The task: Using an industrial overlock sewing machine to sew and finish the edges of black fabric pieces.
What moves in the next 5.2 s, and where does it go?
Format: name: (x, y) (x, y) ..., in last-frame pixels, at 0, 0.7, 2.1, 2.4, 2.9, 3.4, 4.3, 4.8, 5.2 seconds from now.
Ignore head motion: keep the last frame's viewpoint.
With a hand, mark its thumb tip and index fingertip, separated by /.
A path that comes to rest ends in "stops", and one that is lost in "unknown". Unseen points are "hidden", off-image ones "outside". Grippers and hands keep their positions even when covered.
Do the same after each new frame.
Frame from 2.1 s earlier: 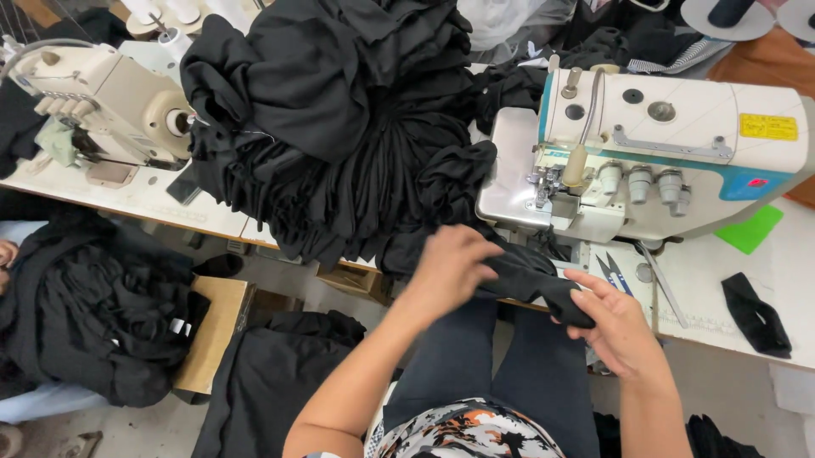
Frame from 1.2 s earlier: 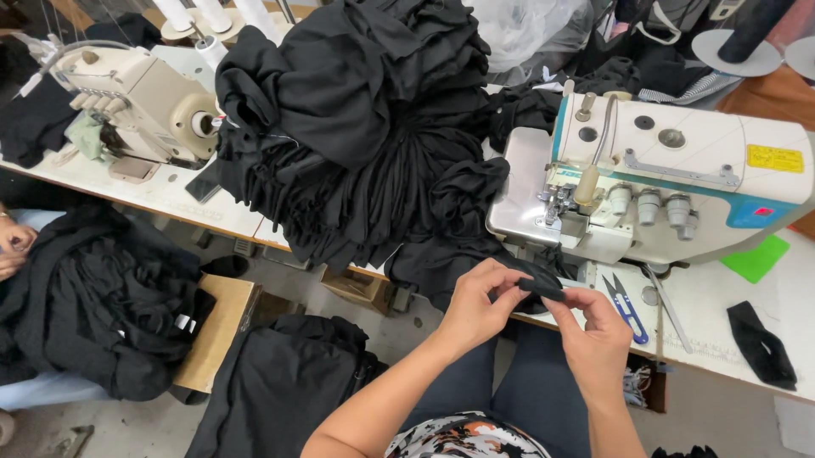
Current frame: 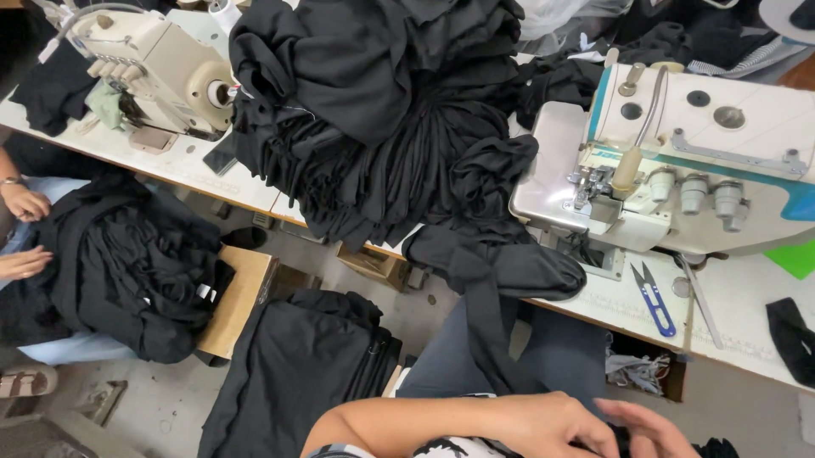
black fabric garment piece: (497, 265) (497, 265) (502, 265) (533, 242) (531, 240) (526, 260) (493, 245) (495, 246) (476, 239)
black fabric band: (503, 356) (482, 330) (532, 256) (566, 242) (560, 242) (555, 252) (568, 241) (571, 244) (558, 261)
left hand: outside (475, 303)/(479, 308) (540, 227)/(542, 220) (572, 205)/(573, 203) (571, 199)/(572, 200) (567, 216)/(562, 218) (585, 250)/(572, 276) (588, 260)/(586, 278) (547, 240)/(545, 253)
right hand: (639, 454)/(619, 403) (493, 314)/(484, 310) (552, 231)/(556, 234) (586, 209)/(589, 214) (587, 204)/(586, 208) (583, 217)/(583, 227) (591, 251)/(593, 250) (592, 258)/(595, 246) (576, 242)/(577, 238)

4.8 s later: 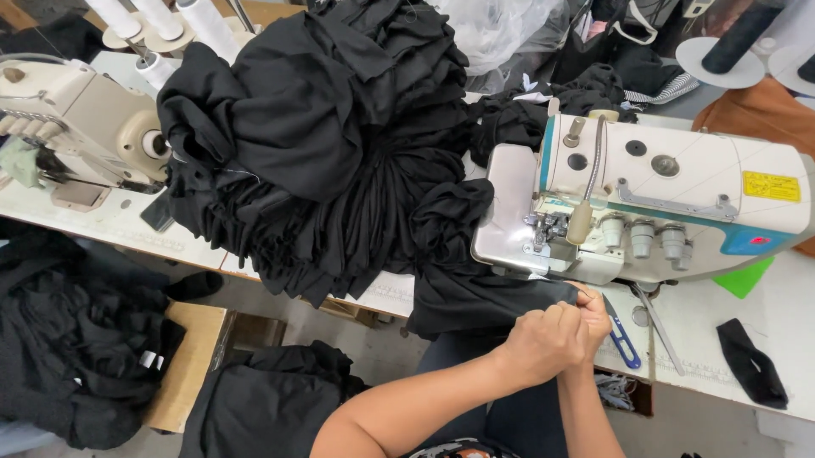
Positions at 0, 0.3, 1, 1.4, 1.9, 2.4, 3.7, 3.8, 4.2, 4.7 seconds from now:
black fabric garment piece: (469, 303) (449, 304) (478, 329) (492, 298) (488, 287) (490, 314) (485, 305) (493, 304) (476, 275) (497, 326)
black fabric band: (545, 294) (536, 320) (503, 333) (525, 296) (519, 292) (520, 317) (519, 312) (520, 307) (506, 296) (521, 319)
left hand: (565, 319)/(565, 336) (523, 302)/(522, 316) (487, 257)/(493, 266) (527, 232)/(518, 218) (529, 209)/(524, 200) (532, 260)/(537, 261) (526, 256)/(536, 260) (514, 254)/(520, 249) (458, 242)/(458, 214) (513, 283)/(541, 278)
right hand: (566, 303)/(568, 290) (550, 296)/(552, 292) (517, 291)/(521, 292) (540, 273)/(547, 280) (533, 256)/(545, 268) (526, 277)/(533, 282) (529, 283)/(528, 282) (528, 284)/(530, 283) (516, 293)/(516, 280) (530, 301)/(529, 310)

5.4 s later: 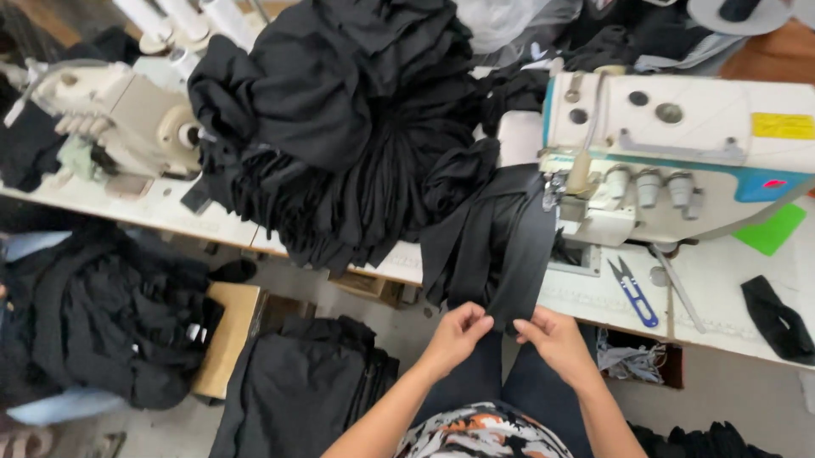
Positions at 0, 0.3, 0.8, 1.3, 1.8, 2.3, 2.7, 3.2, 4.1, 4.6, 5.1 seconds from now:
black fabric garment piece: (481, 239) (478, 246) (476, 252) (487, 243) (484, 240) (494, 244) (490, 246) (486, 251) (493, 309) (506, 302) (511, 282)
black fabric band: (525, 261) (514, 286) (466, 327) (535, 301) (553, 258) (570, 251) (559, 256) (552, 237) (545, 237) (555, 239) (551, 225)
left hand: (490, 318)/(476, 329) (484, 391)/(478, 354) (453, 372)/(467, 308) (441, 236)/(435, 208) (403, 214)/(403, 204) (439, 281)/(445, 271) (460, 311)/(457, 311) (466, 325)/(466, 330) (521, 279)/(523, 290) (533, 276)/(538, 283) (542, 228)/(541, 228)
right hand: (521, 319)/(513, 304) (519, 328)/(501, 317) (482, 351)/(483, 308) (605, 336)/(579, 320) (521, 282)/(521, 280) (544, 276)/(543, 270) (536, 294)/(531, 286) (537, 260)/(537, 245) (541, 280)/(543, 280) (558, 275)/(552, 277) (553, 231)/(558, 238)

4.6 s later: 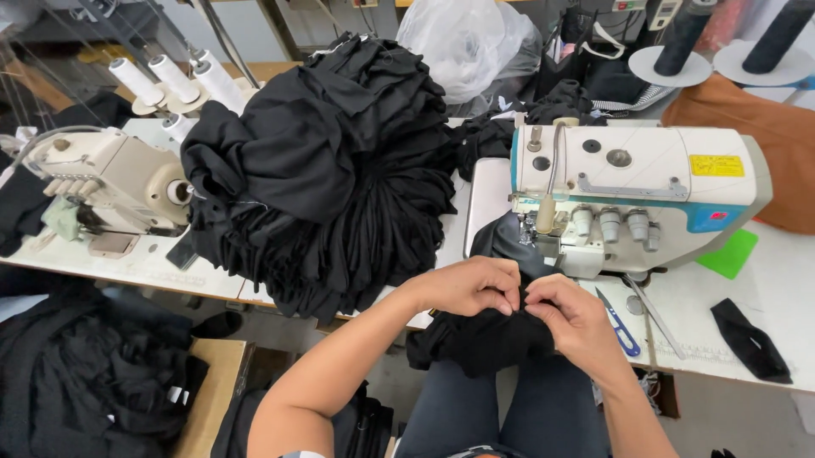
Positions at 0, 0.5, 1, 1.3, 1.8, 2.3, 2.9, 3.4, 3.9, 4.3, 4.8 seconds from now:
black fabric garment piece: (486, 333) (490, 314) (496, 304) (494, 304) (495, 306) (503, 313) (504, 347) (496, 367) (504, 322) (503, 305) (507, 307)
black fabric band: (526, 270) (522, 257) (525, 250) (528, 250) (528, 251) (532, 255) (531, 278) (523, 295) (536, 263) (533, 251) (533, 249)
left hand: (510, 306)/(515, 313) (514, 261)/(513, 261) (516, 249)/(518, 253) (514, 245)/(519, 254) (522, 252)/(521, 256) (521, 260)/(519, 262) (520, 296)/(523, 291) (507, 307)/(512, 301) (523, 258)/(525, 265) (520, 244)/(523, 256) (522, 246)/(524, 254)
right hand: (533, 304)/(527, 306) (525, 263)/(530, 269) (535, 256)/(529, 260) (532, 254)/(531, 253) (532, 256)/(533, 259) (541, 267)/(545, 272) (535, 298)/(542, 305) (534, 307)/(538, 316) (548, 263)/(542, 269) (544, 250)/(543, 257) (543, 252)/(544, 258)

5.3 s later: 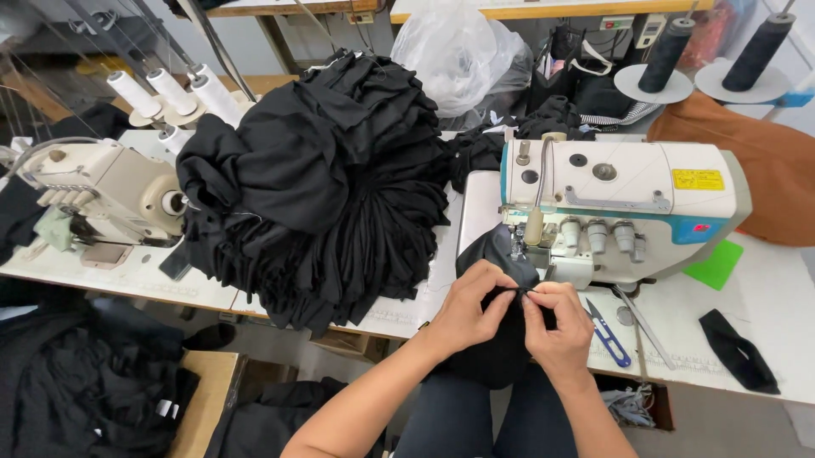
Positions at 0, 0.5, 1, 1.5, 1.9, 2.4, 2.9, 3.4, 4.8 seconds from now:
black fabric garment piece: (497, 343) (492, 360) (479, 393) (425, 295) (414, 243) (400, 236) (367, 291) (365, 310) (456, 322)
black fabric band: (521, 280) (513, 299) (503, 323) (469, 250) (436, 196) (415, 186) (390, 235) (373, 259) (505, 312)
left hand: (511, 290)/(515, 287) (501, 318)/(505, 316) (470, 342)/(477, 342) (396, 102)/(406, 114) (320, 45)/(326, 58) (291, 41)/(299, 50) (230, 176)/(244, 178) (218, 233)/(232, 235) (473, 271)/(477, 267)
right hand: (528, 291)/(530, 297) (520, 321)/(521, 307) (504, 357)/(504, 347) (435, 374)/(434, 331) (450, 316)/(441, 292) (455, 273)/(448, 263) (445, 274)/(451, 261) (436, 273)/(446, 257) (496, 393)/(489, 391)

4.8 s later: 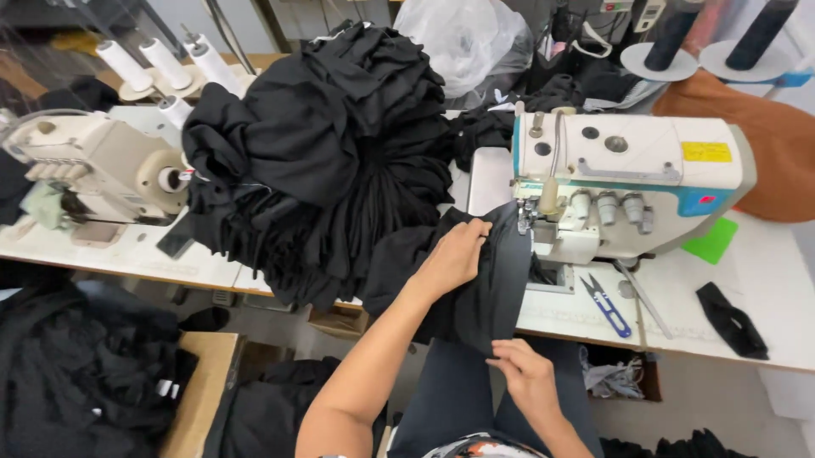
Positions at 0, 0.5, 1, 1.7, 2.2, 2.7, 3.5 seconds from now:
black fabric garment piece: (461, 290) (468, 257) (468, 223) (449, 282) (445, 265) (447, 251) (438, 242)
black fabric band: (509, 280) (510, 251) (495, 223) (503, 292) (501, 281) (503, 261) (484, 193)
left hand: (479, 240)/(483, 236) (474, 196)/(485, 193) (475, 146)/(479, 143) (470, 429)/(479, 421) (468, 386)/(479, 386) (474, 334)/(487, 338) (513, 255)/(511, 247)
right hand: (499, 359)/(492, 356) (503, 317)/(506, 321) (514, 257)/(511, 256) (523, 277)/(540, 292) (517, 264)/(538, 283) (513, 263)/(536, 282) (507, 269)/(496, 263)

